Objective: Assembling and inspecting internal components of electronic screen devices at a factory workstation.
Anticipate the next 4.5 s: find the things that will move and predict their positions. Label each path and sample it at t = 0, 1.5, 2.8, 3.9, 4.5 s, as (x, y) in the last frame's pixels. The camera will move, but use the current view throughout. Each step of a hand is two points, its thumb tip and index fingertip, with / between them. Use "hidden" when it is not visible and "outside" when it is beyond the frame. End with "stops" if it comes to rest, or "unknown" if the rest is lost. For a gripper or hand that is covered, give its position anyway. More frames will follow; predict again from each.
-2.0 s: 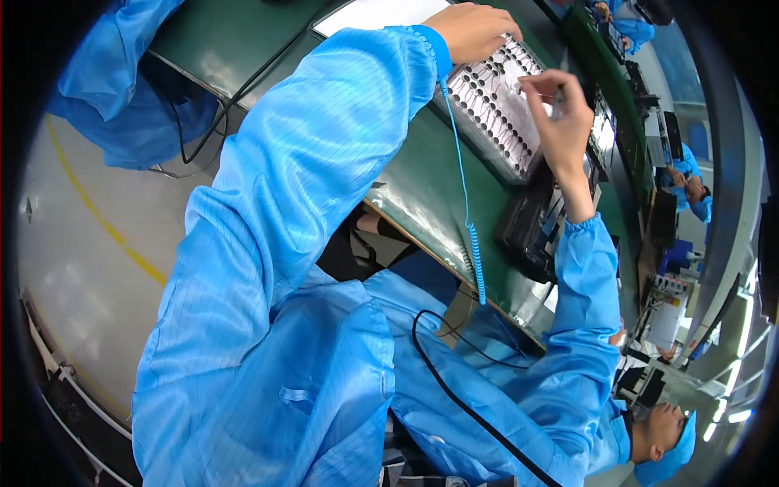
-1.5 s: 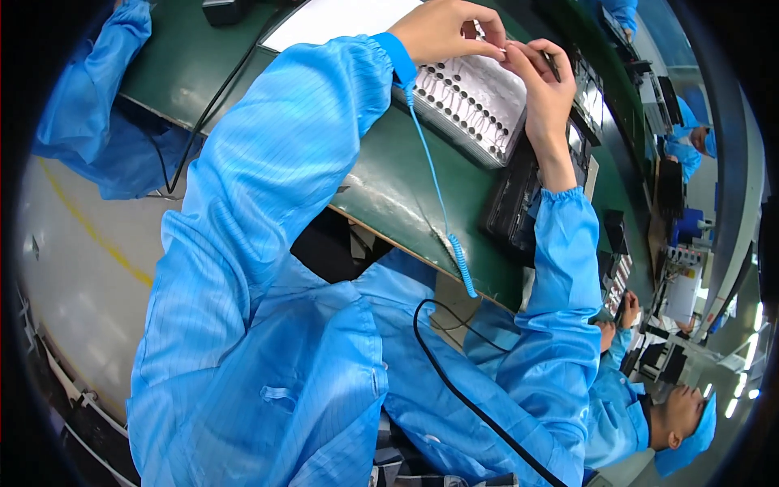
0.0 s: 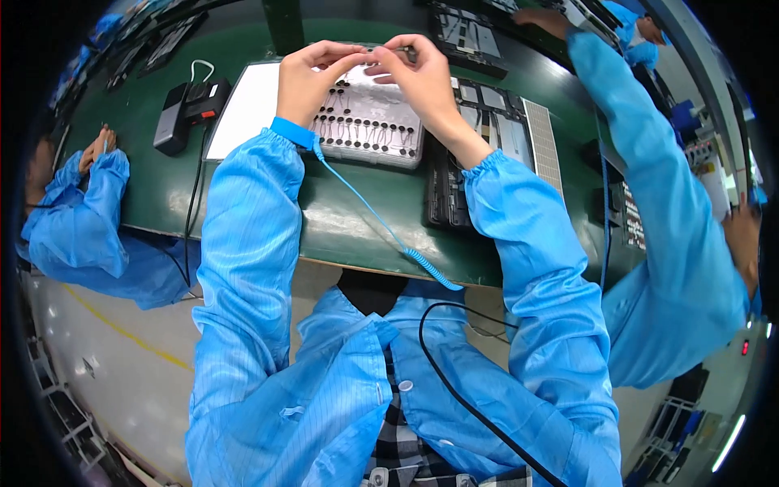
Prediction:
open tablet assembly: (484, 144) (484, 144) (489, 161) (572, 82) (564, 81)
black tweezers: (409, 54) (524, 106) (539, 194) (613, 102) (624, 85)
small round wired component: (370, 55) (506, 108) hidden hidden hidden
left hand: (358, 57)/(359, 50) (508, 113)/(501, 107) (470, 147)/(473, 111) (488, 185)/(504, 161) (478, 191)/(498, 182)
right hand: (376, 53)/(383, 48) (511, 99)/(510, 93) (521, 184)/(532, 184) (604, 100)/(612, 102) (611, 70)/(606, 71)

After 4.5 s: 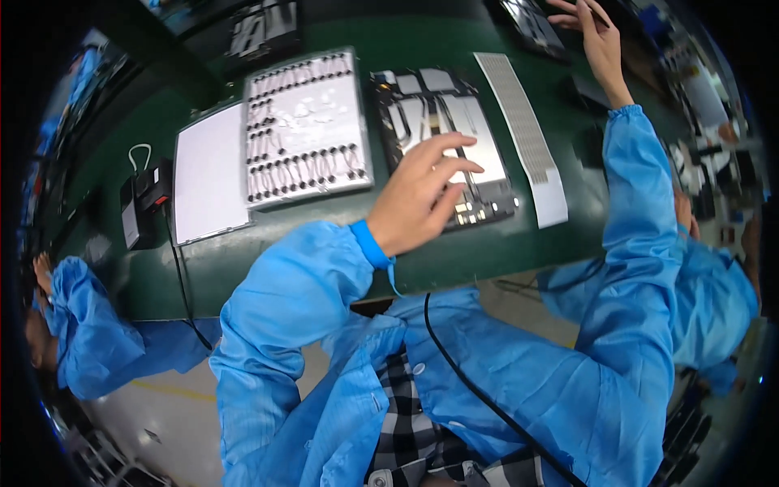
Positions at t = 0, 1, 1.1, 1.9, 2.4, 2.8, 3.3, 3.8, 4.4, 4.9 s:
black tweezers: (596, 15) (579, 169) (580, 168) (503, 82) (459, 89) (465, 83) (601, 162) (577, 169) (499, 83) (489, 88)
left hand: (455, 187)/(475, 172) (534, 212)/(540, 192) (533, 211)/(539, 192) (413, 123)/(411, 75) (409, 134)/(413, 105) (412, 136)/(421, 126) (522, 208)/(534, 193) (543, 216)/(546, 199) (448, 111)/(455, 101) (448, 124)/(461, 117)
right hand: outside/(571, 2) (575, 162)/(568, 162) (576, 162)/(569, 162) (484, 77)/(476, 82) (451, 81)/(452, 93) (448, 79)/(448, 86) (590, 152)/(580, 153) (573, 162)/(566, 164) (500, 77)/(493, 87) (486, 82)/(483, 96)

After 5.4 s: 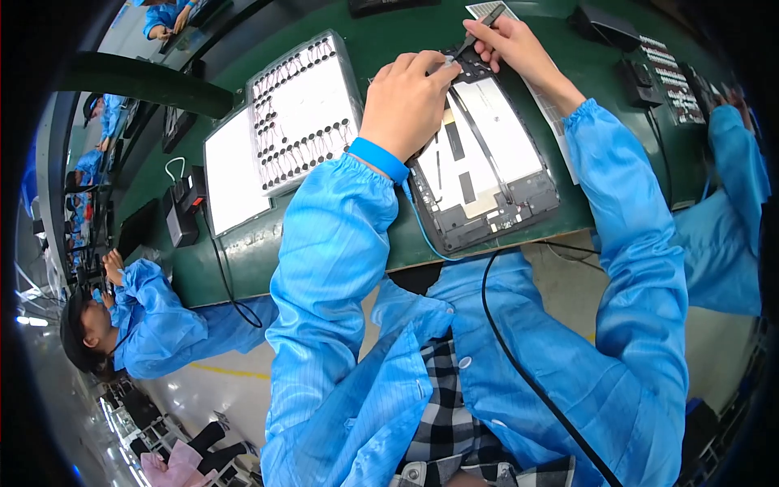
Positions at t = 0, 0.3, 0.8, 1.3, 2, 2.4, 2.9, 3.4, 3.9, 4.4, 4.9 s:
black tweezers: (477, 32) (502, 12) (314, 58) (291, 50) (307, 47) (311, 50) (309, 56) (318, 49) (305, 52) (318, 47) (501, 45)
small round wired component: hidden hidden hidden (247, 87) (276, 83) (287, 97) (287, 104) (293, 97) (266, 93) (280, 95) (472, 59)
left hand: (442, 79)/(455, 66) (445, 88)/(455, 66) (251, 112)/(247, 94) (246, 92)/(244, 84) (276, 93)/(275, 88) (284, 104)/(276, 98) (286, 111)/(277, 103) (287, 110)/(281, 98) (266, 103)/(259, 97) (281, 100)/(270, 91) (466, 64)/(455, 62)
right hand: (467, 26)/(473, 38) (483, 10)/(475, 10) (302, 81)/(291, 74) (275, 79)/(277, 64) (281, 75)/(284, 59) (287, 84)/(291, 69) (289, 92)/(293, 77) (296, 82)/(302, 67) (275, 79)/(284, 64) (284, 89)/(297, 69) (478, 61)/(475, 41)

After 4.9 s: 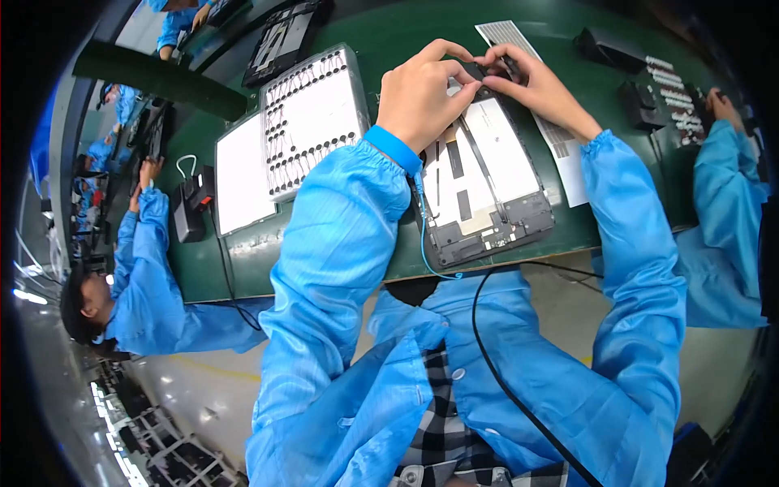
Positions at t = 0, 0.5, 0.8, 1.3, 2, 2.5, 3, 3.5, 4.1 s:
open tablet assembly: (480, 170) (480, 170) (480, 170) (480, 170) (444, 83) outside outside stops
black tweezers: (509, 67) (497, 69) (496, 69) (499, 68) (587, 82) outside (552, 88) (549, 81) (547, 77)
left hand: (473, 85)/(463, 82) (479, 99)/(470, 92) (479, 106)/(469, 97) (463, 95)/(454, 90) (438, 111)/(395, 71) (503, 150)/(512, 137) (476, 143)/(484, 141) (454, 128)/(463, 124) (463, 127)/(468, 147)
right hand: (486, 82)/(484, 62) (478, 84)/(473, 64) (474, 89)/(472, 65) (477, 89)/(476, 65) (560, 79)/(585, 76) outside (537, 87)/(533, 71) (535, 82)/(534, 68) (536, 69)/(530, 58)

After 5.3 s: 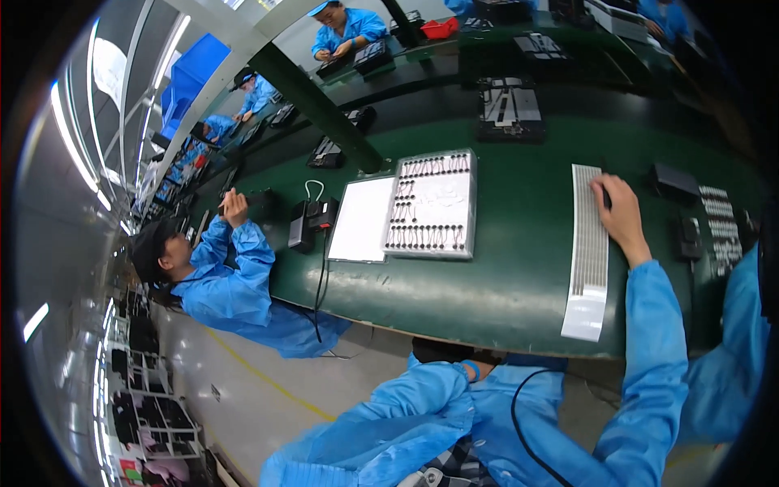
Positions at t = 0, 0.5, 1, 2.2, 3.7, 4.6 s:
open tablet assembly: (539, 47) (539, 47) (539, 47) (542, 41) (536, 266) (538, 269)
black tweezers: (605, 196) (612, 206) (609, 205) hidden (623, 229) (649, 280)
left hand: (498, 368)/(499, 365) (521, 333)/(522, 330) (497, 339)/(500, 332) (561, 308)/(565, 314) (516, 260)/(496, 215) (596, 307)/(611, 294)
right hand: (597, 186)/(596, 181) (604, 215)/(602, 207) (598, 216)/(600, 196) (562, 71)/(542, 58) (614, 230)/(611, 210) (644, 275)/(640, 270)

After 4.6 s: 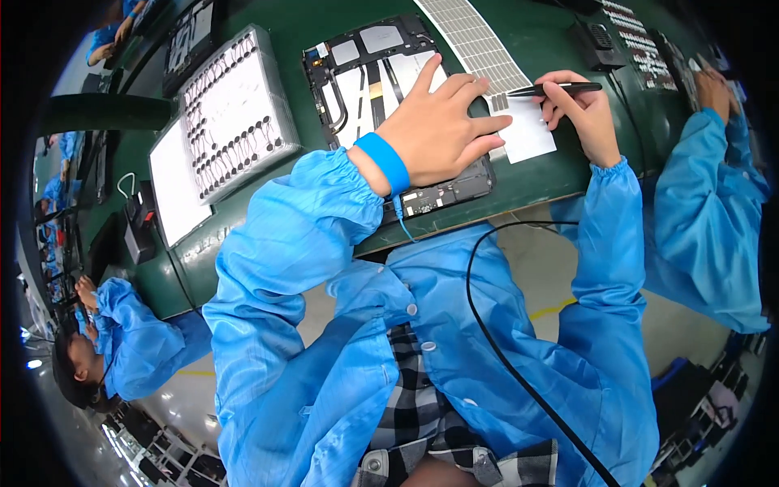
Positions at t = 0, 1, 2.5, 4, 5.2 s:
black tweezers: (555, 90) (554, 84) (371, 23) (564, 51) (425, 12)
left hand: (493, 139)/(507, 118) (501, 135)/(508, 113) (324, 88)/(322, 67) (493, 140)/(503, 113) (370, 68)/(389, 46)
right hand: (546, 85)/(536, 81) (544, 78)/(536, 77) (351, 24)/(364, 33) (540, 43)/(532, 46) (406, 9)/(410, 18)

